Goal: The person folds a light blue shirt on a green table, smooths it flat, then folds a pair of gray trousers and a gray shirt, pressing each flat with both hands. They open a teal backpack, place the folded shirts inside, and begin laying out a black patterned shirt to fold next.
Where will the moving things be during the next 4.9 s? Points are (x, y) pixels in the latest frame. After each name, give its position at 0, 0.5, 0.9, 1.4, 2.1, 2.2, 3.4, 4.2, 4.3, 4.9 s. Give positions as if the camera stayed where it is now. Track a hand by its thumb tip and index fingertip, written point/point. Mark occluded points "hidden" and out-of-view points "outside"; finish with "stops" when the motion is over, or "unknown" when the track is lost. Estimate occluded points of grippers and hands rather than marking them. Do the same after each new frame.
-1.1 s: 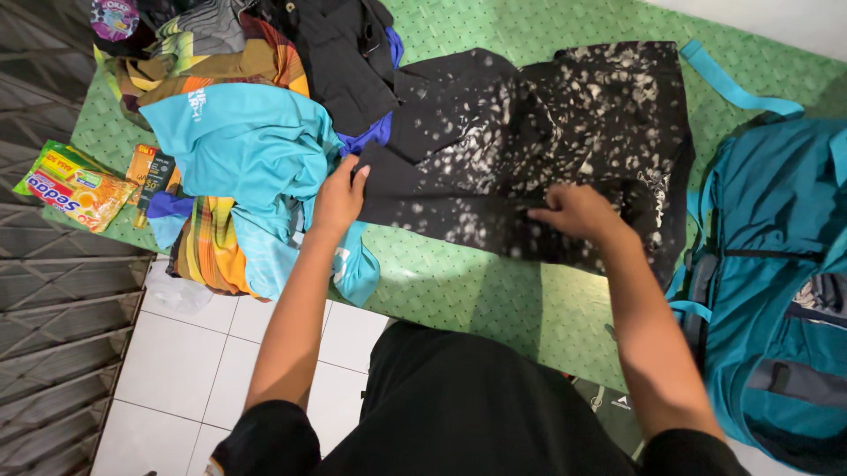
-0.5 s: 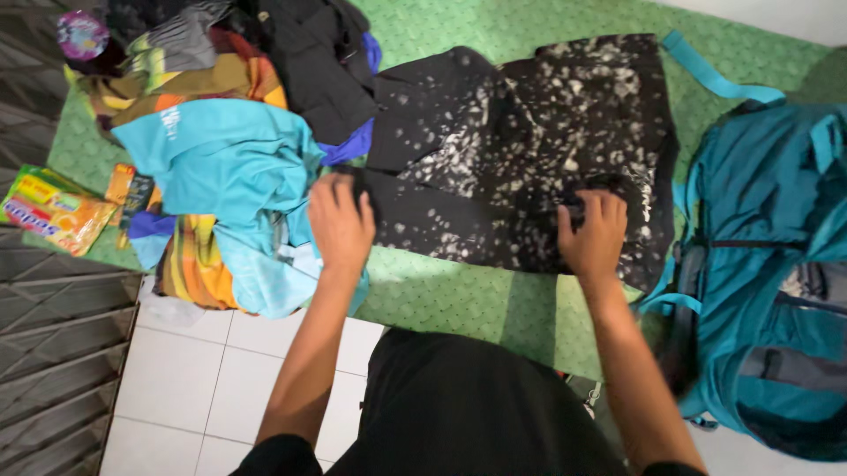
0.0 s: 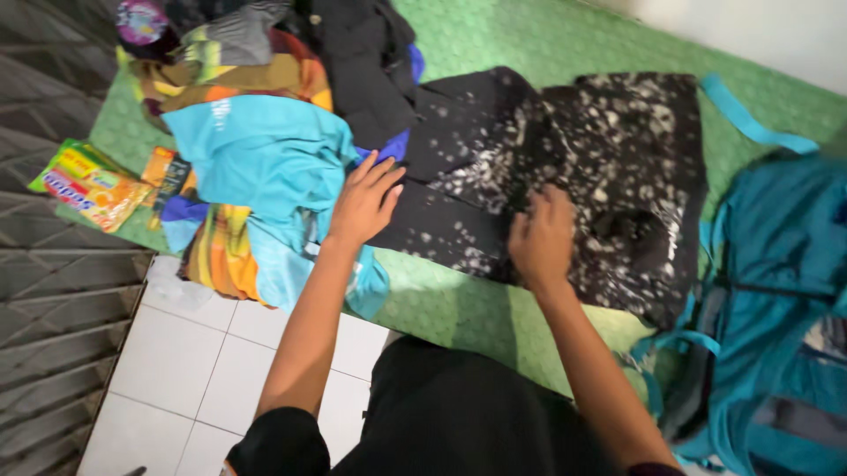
black shirt with white speckles: (543, 182) (550, 170) (551, 172) (560, 186) (546, 179) (547, 183) (550, 183) (574, 193) (571, 192) (570, 200)
left hand: (399, 189)/(402, 173) (387, 180)/(381, 147) (377, 188)/(381, 155) (420, 182)/(404, 180) (390, 201)/(369, 202) (389, 220)/(371, 217) (369, 235)/(344, 219) (566, 254)/(557, 220) (557, 257)/(553, 218) (499, 239)/(488, 204)
right hand: (521, 218)/(535, 196) (418, 172)/(421, 136) (423, 180)/(425, 141) (521, 209)/(523, 202) (492, 212)/(505, 212) (492, 210)/(506, 210) (535, 235)/(543, 227) (679, 296)/(685, 294) (674, 301)/(683, 298) (691, 295)/(709, 300)

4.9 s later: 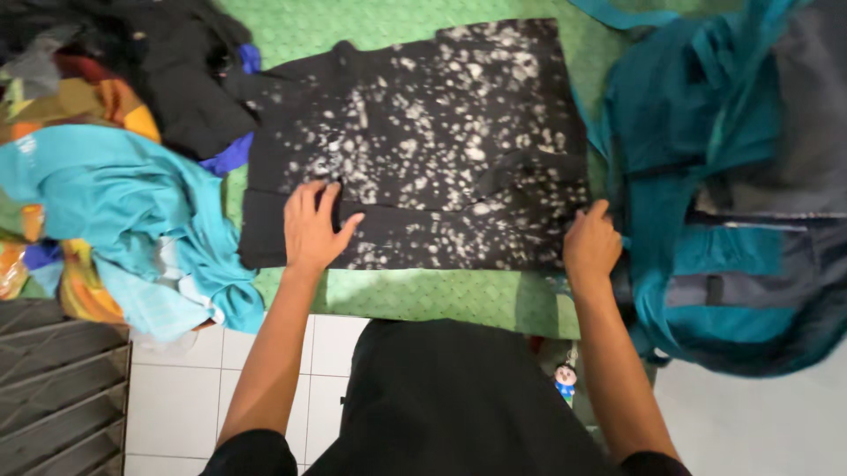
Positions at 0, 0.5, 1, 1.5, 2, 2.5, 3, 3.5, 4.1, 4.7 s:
left hand: (359, 216)/(336, 186) (299, 231)/(255, 205) (493, 187)/(478, 167) (489, 164)/(487, 156) (473, 208)/(456, 214) (475, 212)/(454, 197) (488, 218)/(489, 207) (475, 196)/(461, 200) (415, 229)/(388, 193) (337, 198)/(308, 169)
right hand: (577, 209)/(597, 209) (453, 218)/(462, 182) (572, 190)/(603, 168) (586, 204)/(593, 193) (578, 227)/(585, 233) (568, 236)/(591, 224) (556, 250)/(547, 248) (588, 221)/(590, 218) (498, 222)/(519, 189) (450, 209)/(458, 176)

